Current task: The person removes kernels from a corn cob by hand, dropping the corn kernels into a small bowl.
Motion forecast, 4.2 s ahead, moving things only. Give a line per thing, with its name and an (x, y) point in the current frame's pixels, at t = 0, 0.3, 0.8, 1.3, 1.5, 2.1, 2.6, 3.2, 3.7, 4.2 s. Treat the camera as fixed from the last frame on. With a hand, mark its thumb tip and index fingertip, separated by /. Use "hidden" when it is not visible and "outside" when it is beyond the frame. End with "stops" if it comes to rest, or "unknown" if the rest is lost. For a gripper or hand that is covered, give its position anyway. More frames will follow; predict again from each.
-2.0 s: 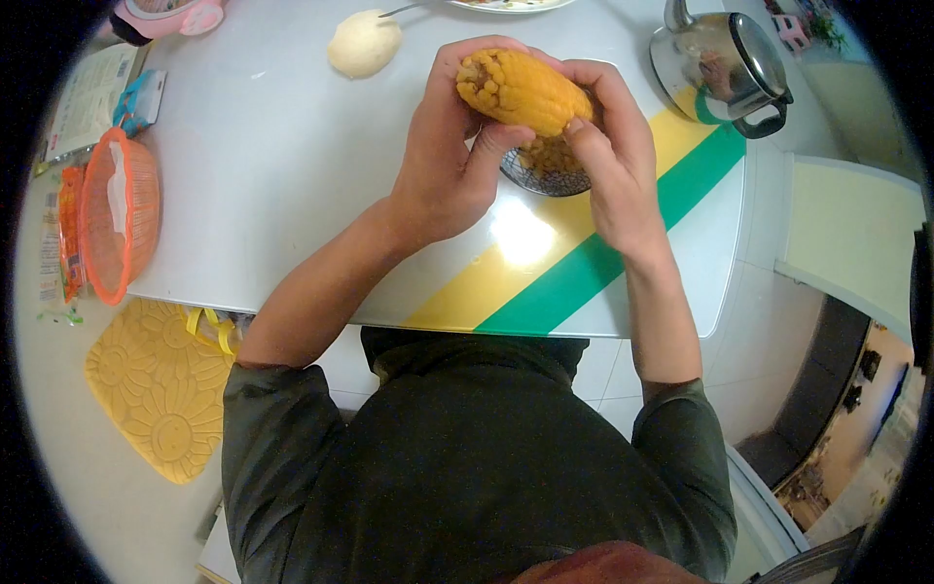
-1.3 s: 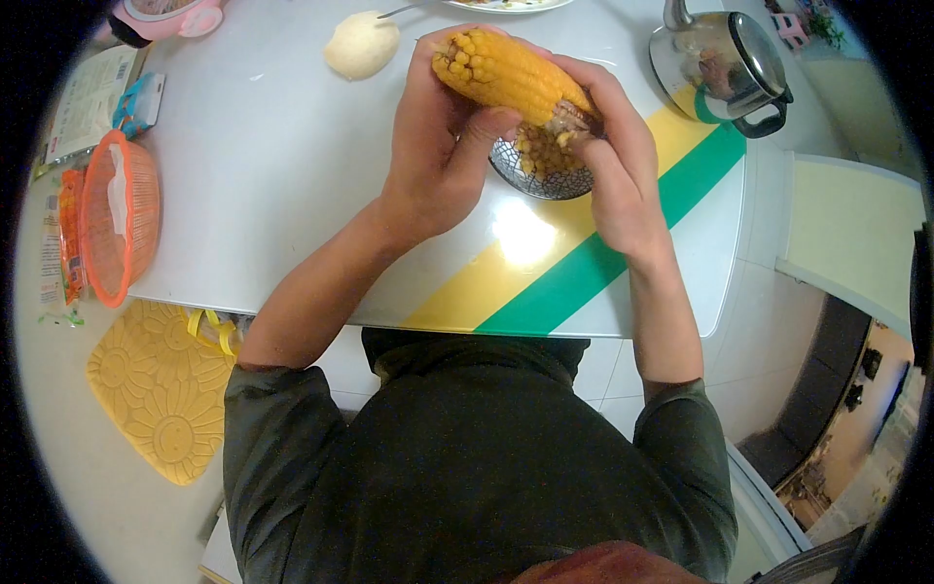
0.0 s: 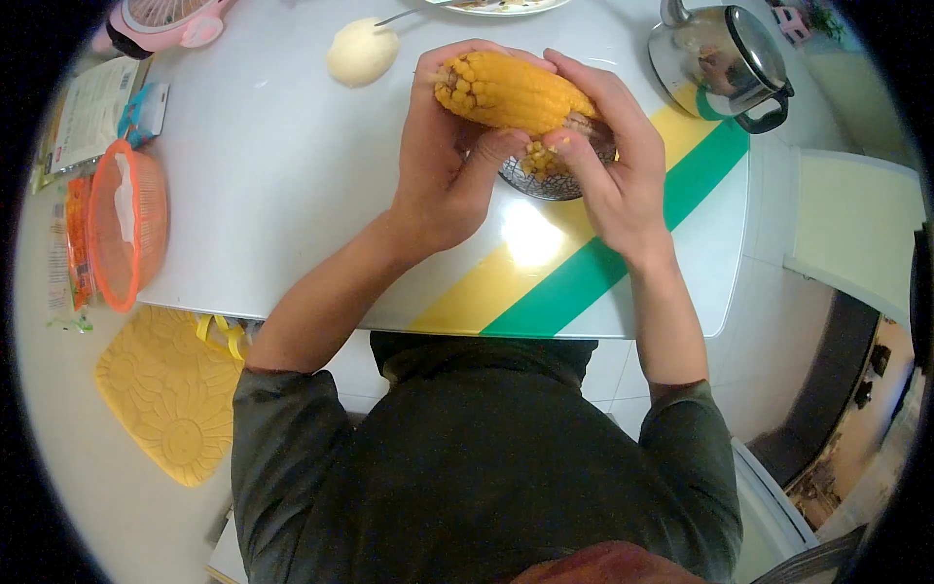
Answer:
left hand: (521, 118)/(490, 46) (519, 113)/(492, 45) (515, 115)/(493, 45) (523, 117)/(497, 43) (517, 116)/(494, 46) (518, 121)/(494, 48) (516, 123)/(494, 51) (519, 128)/(497, 53) (528, 132)/(501, 59) (533, 130)/(506, 58)
right hand: (542, 136)/(558, 60) (557, 120)/(553, 60) (558, 129)/(555, 61) (568, 141)/(556, 51) (566, 131)/(554, 48) (548, 140)/(549, 54) (549, 130)/(548, 54) (546, 132)/(547, 56) (550, 138)/(547, 65) (550, 139)/(550, 61)

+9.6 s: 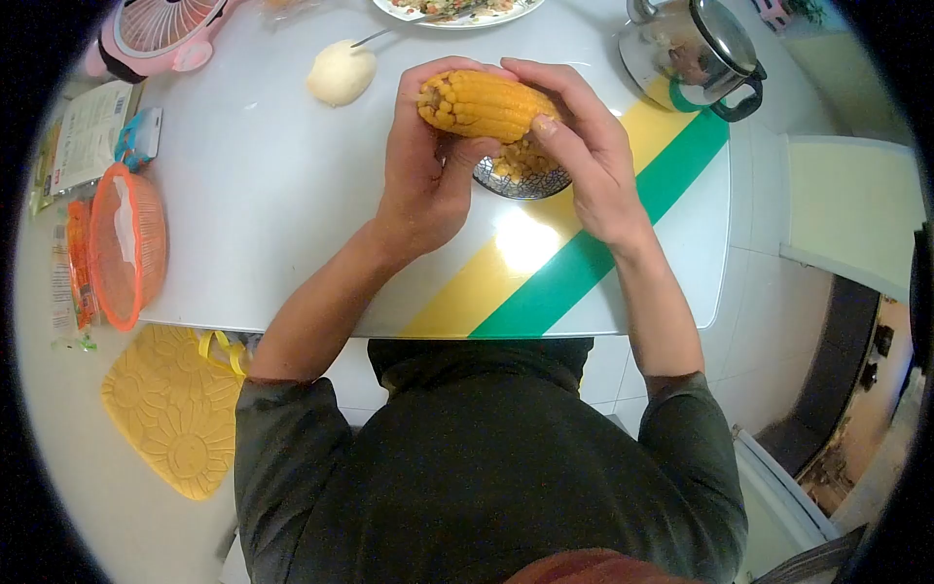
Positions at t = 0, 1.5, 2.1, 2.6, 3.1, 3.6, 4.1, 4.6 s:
right hand: (535, 121)/(511, 74) (528, 128)/(507, 72) (517, 136)/(506, 72) (531, 137)/(510, 70) (525, 131)/(507, 68) (522, 130)/(510, 73) (522, 125)/(508, 71) (530, 133)/(511, 74)

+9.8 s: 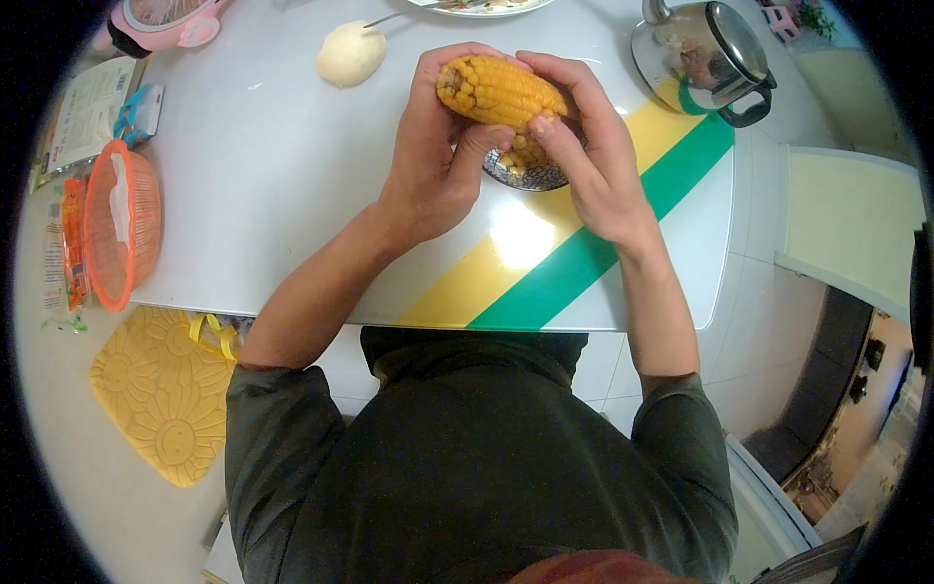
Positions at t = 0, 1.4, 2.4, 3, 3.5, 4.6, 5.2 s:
left hand: (506, 122)/(488, 52) (502, 124)/(490, 58) (504, 130)/(496, 60) (508, 127)/(493, 57) (508, 128)/(498, 59) (515, 135)/(505, 70) (500, 118)/(482, 49)
right hand: (535, 122)/(528, 64) (529, 124)/(526, 62) (545, 119)/(529, 65) (553, 116)/(531, 67) (544, 118)/(532, 67) (545, 124)/(534, 73) (557, 120)/(545, 59)

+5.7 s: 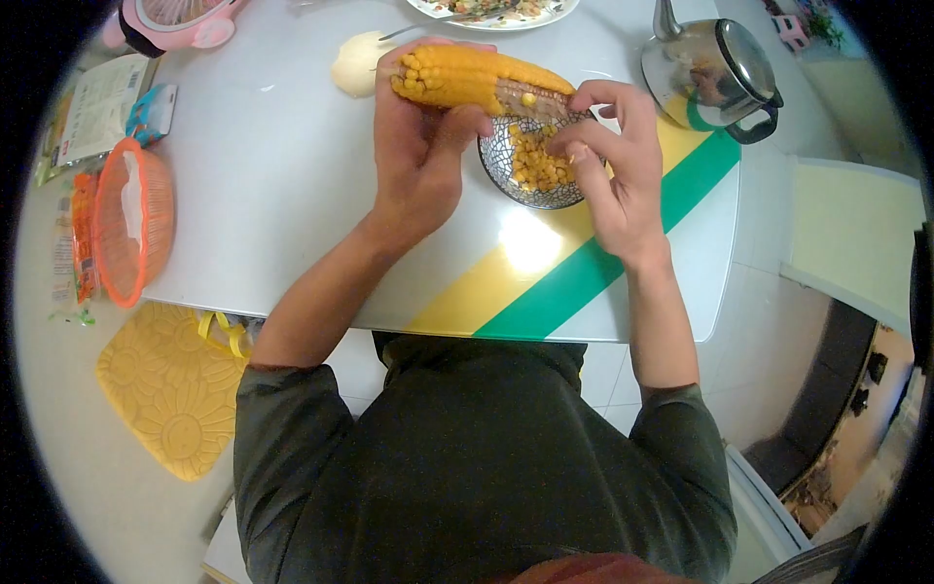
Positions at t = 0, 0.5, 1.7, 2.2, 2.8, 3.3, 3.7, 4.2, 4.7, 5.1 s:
yellow corn cob: (486, 83) (498, 90) (518, 116) (520, 117) (521, 120) (526, 120) stops
left hand: (480, 109)/(447, 43) (488, 115)/(462, 53) (523, 144)/(506, 76) (523, 154)/(510, 86) (525, 153)/(510, 86) (526, 152)/(514, 85) (528, 156)/(514, 86) stops
right hand: (580, 147)/(571, 141) (580, 152)/(565, 134) (552, 146)/(545, 87) (545, 151)/(544, 92) (558, 155)/(546, 91) (546, 150)/(548, 90) (551, 154)/(545, 94) (562, 152)/(545, 96) (552, 148)/(546, 95) (562, 150)/(547, 96)

